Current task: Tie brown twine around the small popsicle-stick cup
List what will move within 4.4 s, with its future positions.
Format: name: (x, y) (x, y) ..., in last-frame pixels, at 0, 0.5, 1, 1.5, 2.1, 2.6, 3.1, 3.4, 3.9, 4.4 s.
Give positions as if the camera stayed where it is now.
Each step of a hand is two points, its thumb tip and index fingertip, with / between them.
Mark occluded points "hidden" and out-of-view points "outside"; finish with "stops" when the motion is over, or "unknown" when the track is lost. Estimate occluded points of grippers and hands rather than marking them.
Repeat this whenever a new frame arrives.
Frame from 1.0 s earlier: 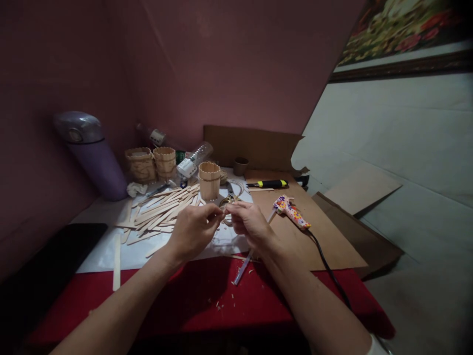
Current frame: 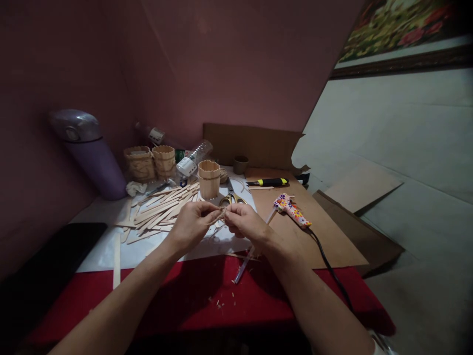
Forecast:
brown twine: (222, 211) (217, 211) (215, 212) (221, 210) (226, 209) (220, 208) (207, 213) (204, 218) (217, 208) (220, 213)
left hand: (224, 212)/(224, 218) (216, 209)/(214, 218) (215, 201)/(208, 207) (225, 208)/(219, 217) (225, 212)/(222, 221) (220, 204)/(216, 207) (203, 192)/(202, 199) (193, 191)/(195, 198) (213, 201)/(212, 201) (223, 215)/(221, 221)
right hand: (221, 212)/(227, 219) (220, 215)/(221, 223) (231, 203)/(234, 218) (222, 211)/(222, 224) (224, 206)/(230, 216) (218, 208)/(221, 220) (209, 220)/(215, 231) (207, 231)/(213, 240) (220, 205)/(222, 216) (219, 206)/(223, 219)

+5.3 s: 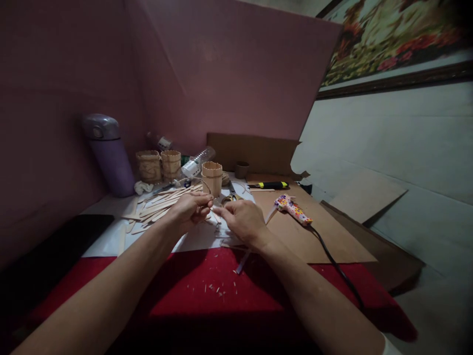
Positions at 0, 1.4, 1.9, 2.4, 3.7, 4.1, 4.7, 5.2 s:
brown twine: (212, 205) (220, 204) (227, 205) (218, 208) (220, 207) (212, 214) (222, 206) (222, 205)
left hand: (215, 199)/(210, 201) (217, 203)/(219, 206) (226, 209)/(223, 218) (223, 197)/(218, 210) (218, 207)/(216, 210) (215, 199)/(211, 200) (223, 205)/(220, 208) (222, 204)/(218, 208)
right hand: (216, 208)/(223, 220) (222, 208)/(225, 214) (224, 202)/(231, 211) (217, 210)/(225, 217) (226, 207)/(227, 213) (211, 222)/(218, 233) (217, 202)/(218, 216) (221, 205)/(226, 212)

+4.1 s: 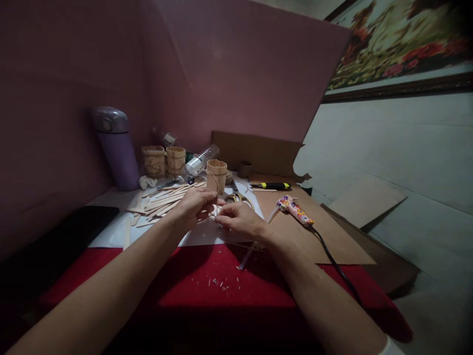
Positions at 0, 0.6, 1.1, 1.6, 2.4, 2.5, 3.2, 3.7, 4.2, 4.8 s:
brown twine: (217, 210) (226, 203) (226, 202) (233, 201) (226, 204) (225, 204) (225, 202) (227, 205) (226, 208) (223, 209)
left hand: (220, 196)/(216, 197) (228, 201)/(225, 205) (226, 201)/(223, 205) (236, 208)/(232, 215) (226, 203)/(224, 208) (225, 205)/(225, 209) (227, 200)/(222, 206) (229, 205)/(225, 209) (227, 210)/(225, 213) (224, 198)/(219, 200)
right hand: (215, 219)/(222, 229) (222, 199)/(222, 212) (226, 202)/(230, 209) (231, 193)/(236, 202) (224, 202)/(235, 211) (223, 205)/(235, 213) (224, 201)/(231, 212) (227, 209)/(232, 213) (228, 212)/(232, 216) (220, 216)/(224, 225)

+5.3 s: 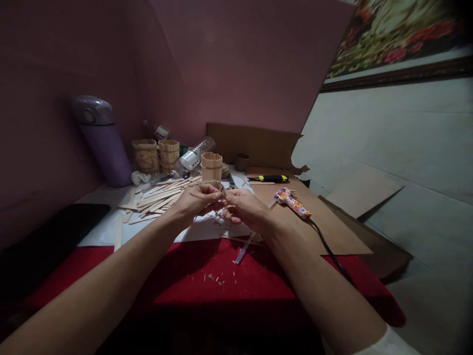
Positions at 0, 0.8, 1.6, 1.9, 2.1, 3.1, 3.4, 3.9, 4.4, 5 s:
brown twine: (223, 198) (220, 195) (221, 193) (222, 195) (219, 196) (220, 198) (212, 200) (219, 190) (221, 194) (221, 195)
left hand: (225, 194)/(220, 199) (219, 193)/(215, 200) (223, 190)/(221, 202) (223, 194)/(219, 203) (223, 193)/(212, 202) (221, 199)/(215, 204) (215, 188)/(210, 194) (222, 188)/(215, 198) (223, 192)/(216, 200) (224, 197)/(220, 201)
right hand: (217, 191)/(218, 204) (218, 195)/(227, 203) (221, 197)/(227, 202) (221, 201)/(225, 204) (219, 203)/(224, 205) (224, 198)/(226, 205) (212, 209)/(214, 219) (218, 187)/(215, 202) (226, 194)/(224, 203) (217, 196)/(224, 208)

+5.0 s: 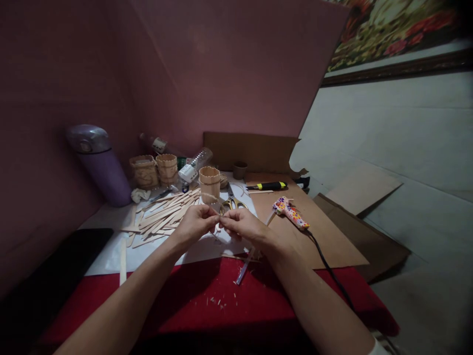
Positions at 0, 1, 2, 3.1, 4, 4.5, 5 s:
brown twine: (221, 216) (220, 209) (223, 217) (221, 213) (225, 215) (211, 219) (208, 220)
left hand: (224, 218)/(220, 223) (221, 210)/(222, 214) (223, 221)/(220, 228) (226, 213)/(220, 219) (227, 221)/(225, 229) (204, 191)/(209, 208) (201, 192)/(207, 209)
right hand: (217, 218)/(224, 230) (222, 213)/(232, 221) (224, 219)/(228, 224) (217, 214)/(218, 225) (224, 214)/(229, 221) (213, 229)/(218, 232) (214, 231)/(219, 234)

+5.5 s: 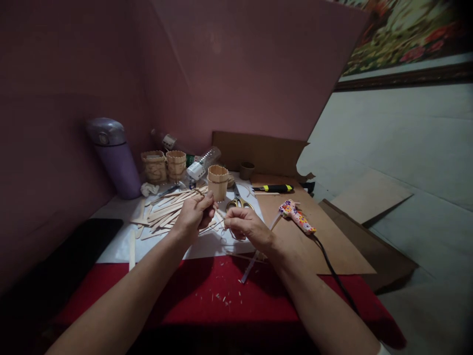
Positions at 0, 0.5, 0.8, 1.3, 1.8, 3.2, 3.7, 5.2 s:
brown twine: (220, 216) (224, 212) (228, 210) (228, 210) (228, 211) (235, 234) (229, 213) (231, 215)
left hand: (218, 190)/(216, 206) (220, 193)/(221, 205) (232, 210)/(231, 212) (232, 209)/(229, 212) (232, 211)/(227, 214) (238, 237)/(237, 241) (230, 207)/(229, 208) (235, 217)/(234, 221)
right hand: (225, 223)/(230, 226) (226, 217)/(231, 222) (230, 211)/(232, 218) (228, 213)/(233, 218) (229, 214)/(233, 219) (233, 223)/(234, 227) (233, 204)/(232, 209) (231, 205)/(235, 213)

